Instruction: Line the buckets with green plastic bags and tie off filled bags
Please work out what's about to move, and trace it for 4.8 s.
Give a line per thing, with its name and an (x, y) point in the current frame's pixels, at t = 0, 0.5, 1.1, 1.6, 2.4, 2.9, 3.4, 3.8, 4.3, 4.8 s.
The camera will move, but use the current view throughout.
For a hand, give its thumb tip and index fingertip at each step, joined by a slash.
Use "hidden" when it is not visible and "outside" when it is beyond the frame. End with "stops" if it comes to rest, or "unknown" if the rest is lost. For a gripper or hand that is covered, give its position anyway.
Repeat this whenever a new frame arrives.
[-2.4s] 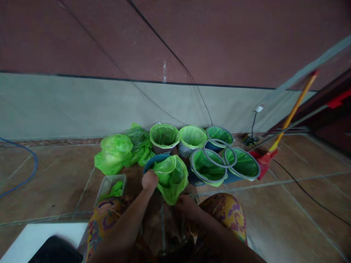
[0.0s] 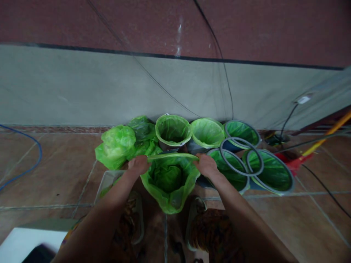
green drawstring plastic bag: (170, 181) (172, 181) (172, 177) (172, 176) (174, 175) (172, 171) stops
left hand: (150, 163)/(147, 162) (142, 169)/(144, 169) (142, 166)/(142, 167) (144, 165)/(143, 168) (162, 162)/(159, 156) (166, 195)/(168, 195) (159, 198)/(163, 193) (181, 196)/(181, 185) (170, 187)/(170, 181) (174, 194)/(174, 183)
right hand: (195, 162)/(195, 160) (197, 181)/(195, 172) (192, 182)/(192, 182) (194, 173)/(194, 178) (193, 170)/(194, 172) (194, 167)/(196, 169) (198, 168)/(199, 166) (196, 166)/(197, 164) (204, 166)/(204, 164) (201, 167)/(201, 168)

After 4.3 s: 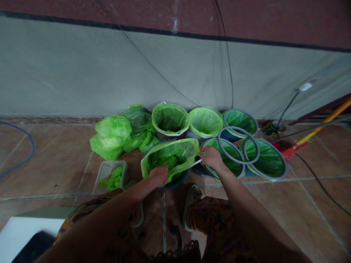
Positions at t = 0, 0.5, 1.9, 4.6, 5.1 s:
left hand: (166, 176)/(166, 170) (171, 182)/(171, 172) (163, 179)/(165, 180) unknown
right hand: (200, 154)/(200, 153) (198, 156)/(197, 157) (186, 171)/(182, 169) (200, 166)/(200, 171) (187, 142)/(187, 144)

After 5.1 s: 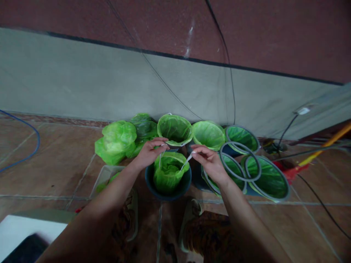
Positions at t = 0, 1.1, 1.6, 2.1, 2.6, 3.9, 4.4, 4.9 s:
left hand: (166, 145)/(169, 150) (174, 142)/(177, 152) (169, 149)/(170, 151) (173, 157)/(174, 163) (181, 172)/(181, 178) (171, 162)/(175, 161) (174, 164)/(177, 165) (174, 159)/(175, 162)
right hand: (193, 154)/(192, 156) (171, 150)/(171, 154) (171, 153)/(173, 162) (184, 140)/(185, 139) (181, 136)/(178, 135) (178, 158)/(171, 160) unknown

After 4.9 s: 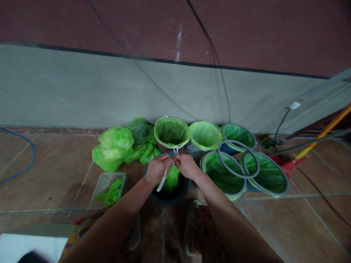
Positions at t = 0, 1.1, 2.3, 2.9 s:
left hand: (172, 162)/(173, 165) (168, 155)/(167, 160) unknown

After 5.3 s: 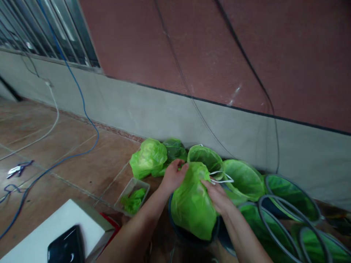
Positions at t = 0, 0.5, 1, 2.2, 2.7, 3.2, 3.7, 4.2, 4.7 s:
green drawstring plastic bag: (194, 201) (162, 136) (164, 146) stops
green drawstring plastic bag: (134, 200) (134, 200) (134, 200) hidden (165, 183) outside hidden outside outside
left hand: (186, 162)/(185, 164) (152, 143)/(146, 137) (160, 150)/(157, 145) unknown
right hand: (197, 172)/(195, 170) (174, 124)/(170, 126) (173, 147)/(182, 146) (152, 193)/(150, 189) (180, 190)/(181, 182) (347, 256)/(336, 259) outside outside unknown

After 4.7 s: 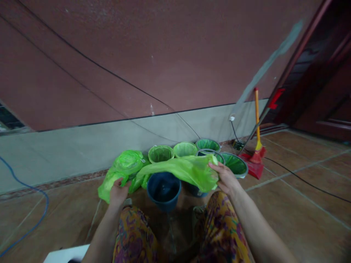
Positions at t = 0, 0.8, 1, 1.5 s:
green drawstring plastic bag: (177, 170) (194, 165) (200, 172) (172, 166)
right hand: (206, 164)/(206, 161) (169, 193)/(172, 164) (169, 192)/(174, 166) (198, 169)/(200, 169)

